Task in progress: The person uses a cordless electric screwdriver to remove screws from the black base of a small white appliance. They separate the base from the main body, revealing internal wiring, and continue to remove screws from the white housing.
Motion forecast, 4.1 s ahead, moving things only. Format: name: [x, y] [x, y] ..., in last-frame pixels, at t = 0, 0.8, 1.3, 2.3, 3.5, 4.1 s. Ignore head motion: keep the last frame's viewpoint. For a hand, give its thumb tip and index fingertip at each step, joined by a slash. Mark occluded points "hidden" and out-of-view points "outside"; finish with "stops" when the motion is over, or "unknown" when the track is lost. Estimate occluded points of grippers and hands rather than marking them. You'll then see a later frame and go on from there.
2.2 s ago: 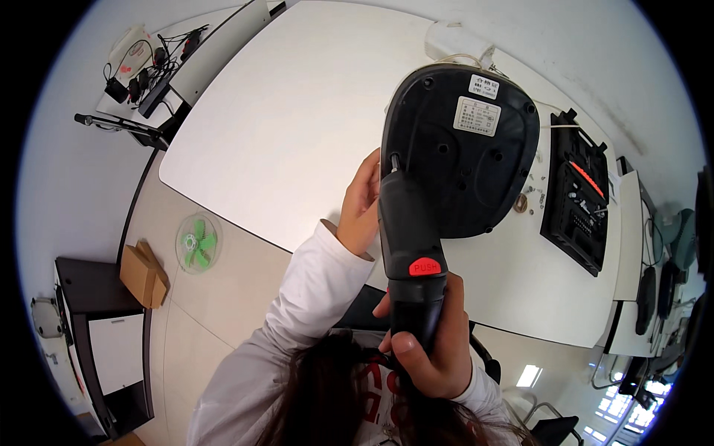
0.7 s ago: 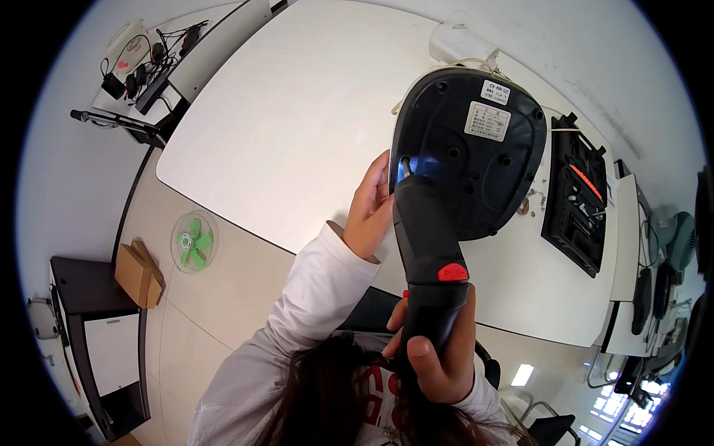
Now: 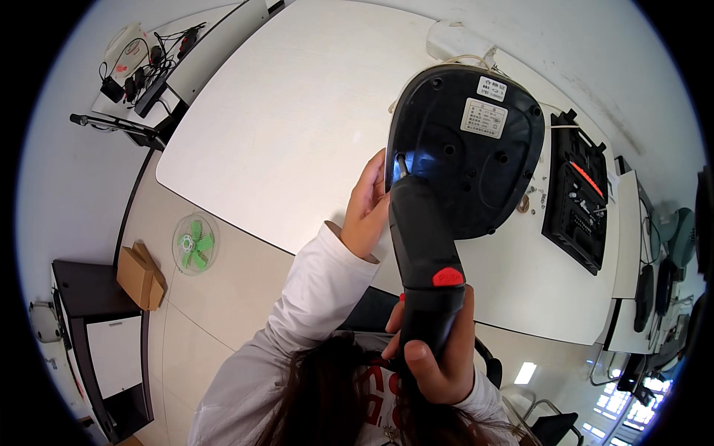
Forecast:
black cordless electric screwdriver: [430, 268] [430, 274] [431, 275] [452, 333] [435, 311] [492, 286]
white fan body with black base: [465, 152] [467, 151] [467, 152] [466, 153] [469, 133] [463, 139]
left hand: [404, 189]/[399, 147] [403, 188]/[396, 148] [406, 189]/[399, 148] [399, 177]/[406, 160] [397, 139]/[408, 143] [385, 151]/[397, 147]
right hand: [396, 345]/[427, 282] [399, 349]/[428, 287] [397, 349]/[429, 286] [438, 388]/[445, 339] [419, 378]/[438, 321] [473, 351]/[476, 297]

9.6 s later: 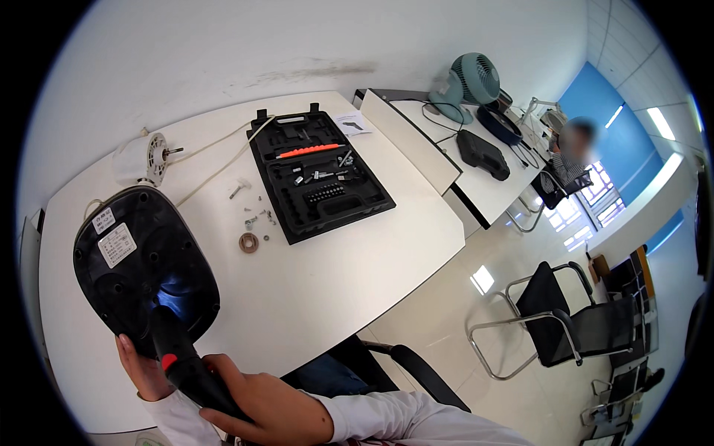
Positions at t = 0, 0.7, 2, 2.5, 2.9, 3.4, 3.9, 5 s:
black cordless electric screwdriver: [182, 361] [176, 370] [212, 366] [214, 367] [215, 367] [243, 355] [237, 328] [173, 315]
right hand: [209, 410]/[210, 368] [205, 415]/[206, 372] [233, 424]/[231, 366] [235, 424]/[233, 366] [237, 425]/[233, 366] [268, 418]/[253, 359] [265, 393]/[246, 332] [191, 367]/[209, 322]

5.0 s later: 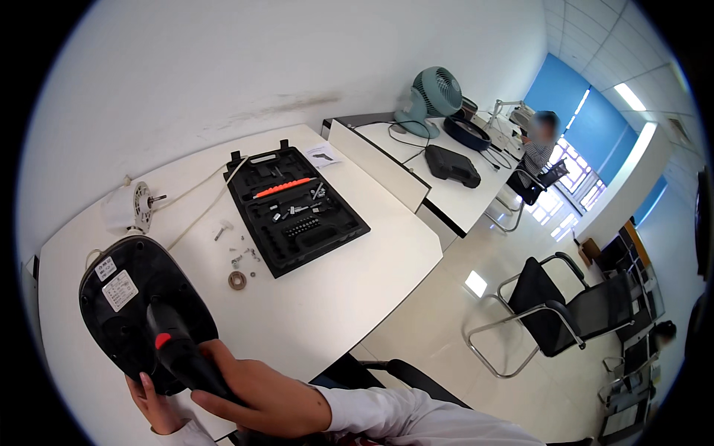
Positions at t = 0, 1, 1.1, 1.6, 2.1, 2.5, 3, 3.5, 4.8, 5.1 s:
black cordless electric screwdriver: [178, 349] [173, 346] [169, 353] [163, 348] [163, 345] [169, 344] [164, 347] [163, 349] [195, 341] [201, 341]
left hand: [138, 373]/[131, 352] [134, 371]/[133, 355] [135, 375]/[132, 356] [147, 373]/[137, 352] [138, 370]/[134, 351] [137, 370]/[133, 351] [138, 370]/[133, 349] [140, 372]/[134, 350] [153, 367]/[139, 347] [153, 368]/[139, 348]
right hand: [200, 392]/[211, 353] [198, 390]/[206, 353] [197, 391]/[203, 352] [193, 388]/[208, 346] [190, 387]/[203, 351] [192, 387]/[203, 349] [190, 391]/[200, 346] [190, 393]/[200, 350] [213, 392]/[219, 350] [221, 394]/[224, 350]

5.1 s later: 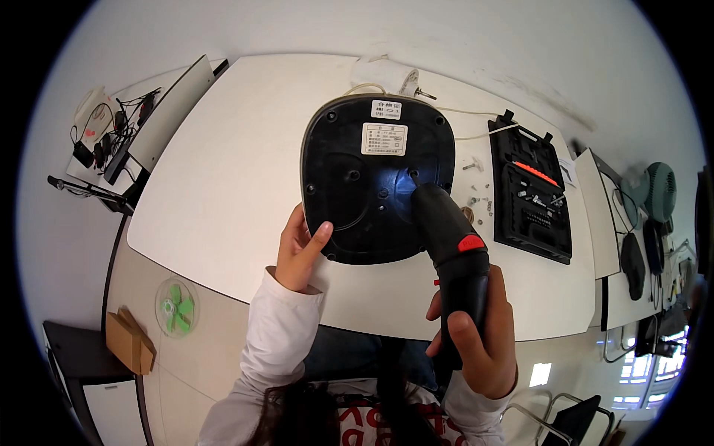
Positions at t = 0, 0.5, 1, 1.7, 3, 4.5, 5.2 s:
black cordless electric screwdriver: [457, 251] [449, 263] [451, 268] [401, 286] [384, 265] [388, 274] [385, 281]
right hand: [445, 313]/[457, 272] [434, 323]/[453, 280] [434, 330]/[455, 285] [394, 363]/[415, 294] [374, 339]/[396, 289] [371, 349]/[400, 286] [371, 359]/[401, 290]

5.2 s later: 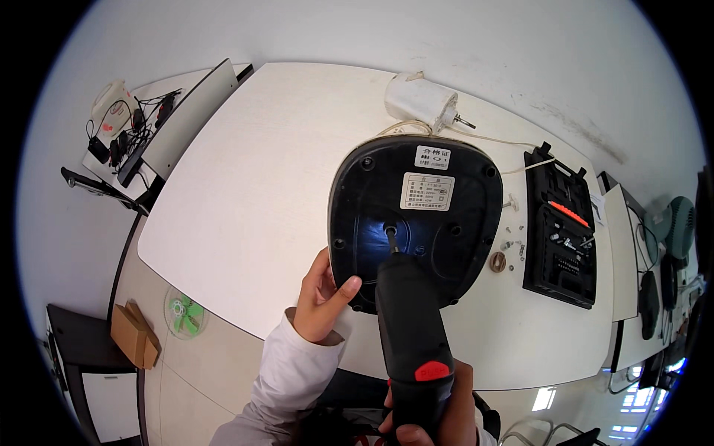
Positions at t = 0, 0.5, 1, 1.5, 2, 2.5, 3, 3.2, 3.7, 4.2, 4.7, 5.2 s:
black cordless electric screwdriver: [416, 355] [417, 358] [416, 360] [417, 360] [501, 387] [576, 267] [568, 246] [571, 251] stops
white fan body with black base: [415, 224] [414, 224] [415, 223] [415, 224] [410, 225] [402, 219] [370, 196] [377, 197] [367, 187] [397, 173] [393, 162] [399, 153]
right hand: [393, 426]/[430, 356] [393, 429]/[429, 357] [399, 423]/[427, 365] [395, 432]/[430, 361] outside/[497, 383] [564, 286]/[587, 275] [549, 263]/[573, 256] [549, 270]/[577, 261] [473, 267]/[495, 234] [468, 188]/[462, 179] [505, 157]/[469, 154] [493, 144]/[452, 138]

